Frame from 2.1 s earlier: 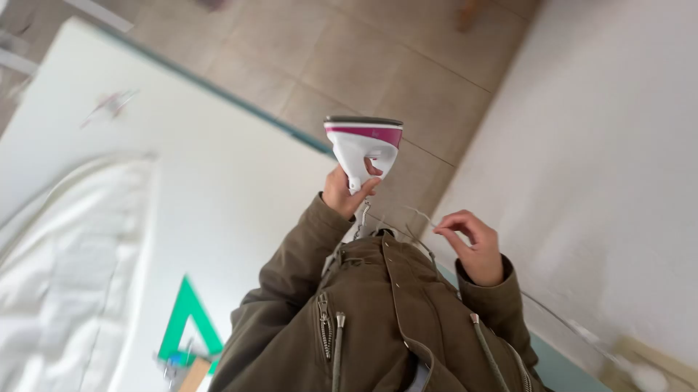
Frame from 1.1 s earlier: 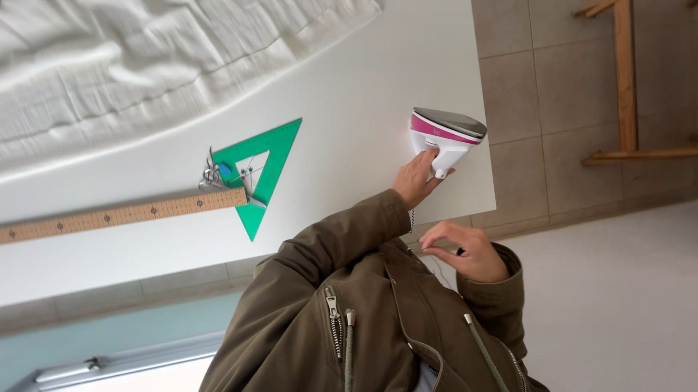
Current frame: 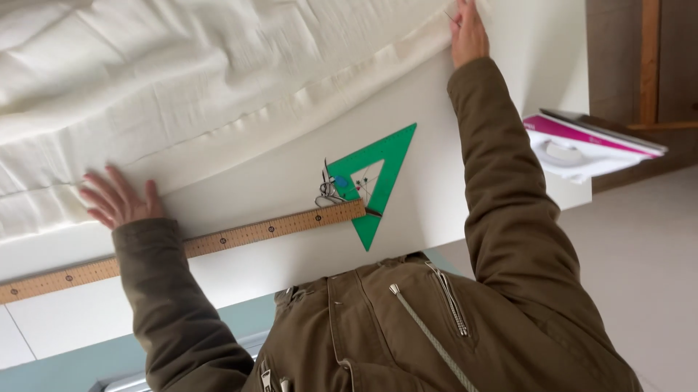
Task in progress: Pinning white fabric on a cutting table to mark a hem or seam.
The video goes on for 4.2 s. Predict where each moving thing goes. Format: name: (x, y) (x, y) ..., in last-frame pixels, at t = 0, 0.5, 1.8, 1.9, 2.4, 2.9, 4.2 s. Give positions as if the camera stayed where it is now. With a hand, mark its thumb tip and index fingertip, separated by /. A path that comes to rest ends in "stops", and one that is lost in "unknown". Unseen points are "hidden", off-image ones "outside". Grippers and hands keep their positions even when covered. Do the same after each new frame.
white fabric: (196, 93) (235, 127) (245, 122) (242, 124) (242, 122) (246, 119) (260, 101)
green-headed sewing pin: (449, 17) (434, 93) (379, 127) (379, 128) (373, 131) (393, 105) (371, 122)
left hand: (148, 180)/(103, 166) (110, 216)/(64, 206) (322, 135)/(320, 133) (322, 133)/(319, 131) (318, 130)/(317, 127) (307, 132)/(301, 131) (384, 160)/(366, 116)
right hand: (452, 31)/(461, 8) (439, 96)/(441, 73) (383, 125)/(386, 117) (385, 128)/(382, 119) (375, 134)/(376, 125) (397, 102)/(403, 97) (374, 121)/(385, 120)

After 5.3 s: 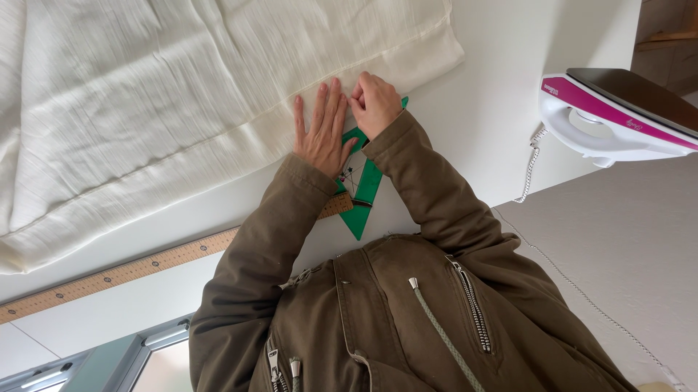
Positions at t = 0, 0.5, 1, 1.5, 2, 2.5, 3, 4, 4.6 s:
white fabric: (185, 103) (185, 103) (185, 103) (185, 103) (185, 103) (185, 103) (185, 103) (208, 36) (209, 9)
green set square: (361, 177) (361, 177) (363, 172) (374, 181) (376, 174) stops
green-headed sewing pin: hidden hidden hidden hidden hidden (426, 128) (458, 57) (447, 55) (451, 50)
left hand: (357, 141)/(342, 92) (345, 127)/(343, 100) (320, 194)/(328, 173) (328, 206)/(340, 189) (315, 186)/(325, 157) (384, 67)/(396, 31) (423, 47)/(436, 40) outside outside
right hand: (350, 99)/(359, 96) (347, 95)/(359, 91) (391, 179)/(378, 157) (377, 173)/(372, 172) (390, 178)/(387, 175) (430, 133)/(430, 125) (465, 61)/(471, 55) (453, 58)/(458, 53) (456, 52)/(461, 48)

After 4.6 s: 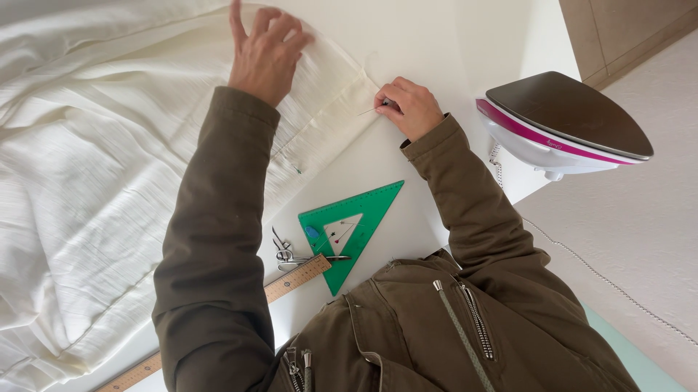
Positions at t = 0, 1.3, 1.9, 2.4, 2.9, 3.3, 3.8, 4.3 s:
white fabric: (142, 163) (156, 158) (152, 148) (149, 148) (138, 158) (138, 158) (135, 156) (131, 156)
green-headed sewing pin: (373, 108) (378, 103) (377, 90) (375, 91) (367, 79) (371, 76) (367, 72) (361, 59)
left hand: (298, 52)/(309, 43) (347, 141)/(353, 133) (343, 77)/(350, 66) (364, 54)/(361, 58) (358, 70)/(356, 61) (360, 83)/(360, 78) (363, 85)/(360, 79) (350, 82)/(339, 71)
right hand: (379, 108)/(381, 104) (380, 105)/(382, 101) (382, 93)/(389, 92) (382, 95)/(388, 91) (366, 82)/(379, 81) (372, 80)/(387, 84) (370, 74)/(384, 77) (363, 61)/(373, 63)

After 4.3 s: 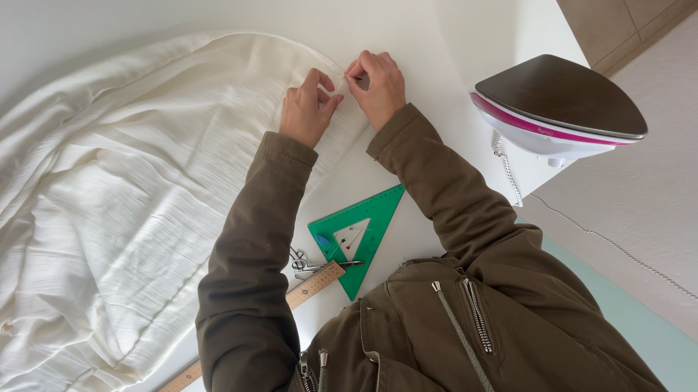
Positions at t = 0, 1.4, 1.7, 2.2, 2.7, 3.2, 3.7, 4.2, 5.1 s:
white fabric: (147, 191) (155, 183) (159, 177) (159, 177) (160, 179) (157, 179) stops
green-headed sewing pin: (346, 75) (376, 80) (380, 80) (365, 86) stops
left hand: (339, 97)/(326, 89) (340, 89)/(337, 73) (345, 82)/(339, 76) (339, 74)/(334, 70) (342, 74)/(337, 64) (335, 62)/(337, 62) (330, 64)/(333, 65) (345, 76)/(339, 73) (346, 70)/(345, 64)
right hand: (349, 76)/(357, 78) (383, 87)/(387, 88) (386, 88)/(390, 89) (368, 90)/(374, 91) (367, 92)/(362, 82) (366, 94)/(367, 91) stops

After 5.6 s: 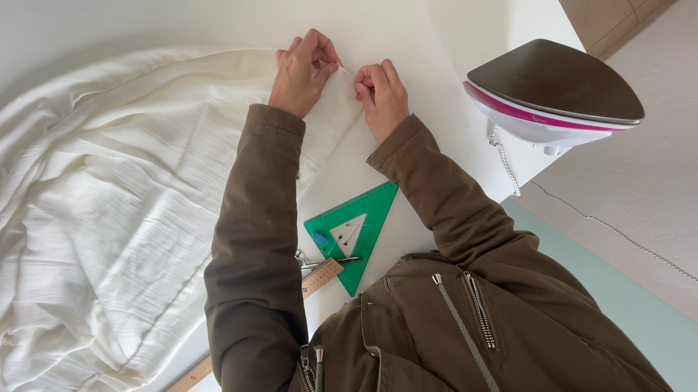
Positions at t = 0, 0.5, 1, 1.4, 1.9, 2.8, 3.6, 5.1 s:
white fabric: (147, 196) (147, 196) (153, 213) stops
left hand: (335, 66)/(328, 58) (340, 70)/(330, 57) (334, 161)/(316, 112) (304, 144)/(296, 116) (313, 114)/(308, 109) (330, 183)/(296, 139) (298, 270)/(291, 258) (302, 136)/(305, 118)
right hand: (361, 84)/(361, 82) (360, 82)/(361, 81) (348, 104)/(328, 79) (371, 107)/(350, 82) (348, 166)/(329, 118) (325, 148)/(303, 111) (346, 236)/(344, 236) (334, 127)/(335, 126)

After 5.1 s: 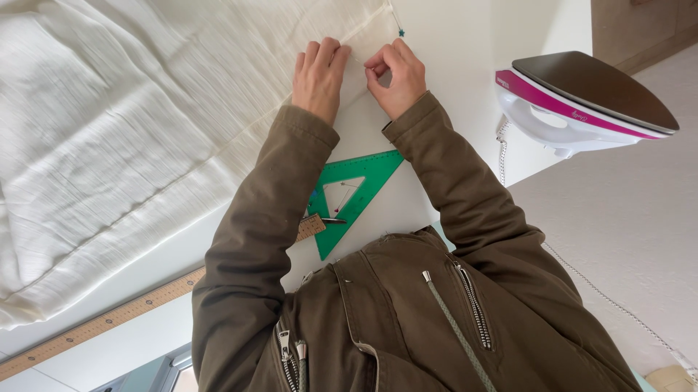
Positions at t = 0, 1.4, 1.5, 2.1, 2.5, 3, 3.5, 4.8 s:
left hand: (335, 68)/(347, 47) (334, 66)/(346, 39) (331, 62)/(342, 40) (315, 82)/(324, 32) (341, 164)/(319, 114) (276, 217)/(248, 191) (220, 278)/(171, 264) (104, 262)/(65, 257)
right hand: (370, 70)/(374, 68) (363, 67)/(364, 64) (366, 70)/(366, 67) (375, 59)/(380, 41) (356, 67)/(369, 8) (360, 196)/(362, 188) (360, 187)/(362, 186) (360, 26)/(356, 29)

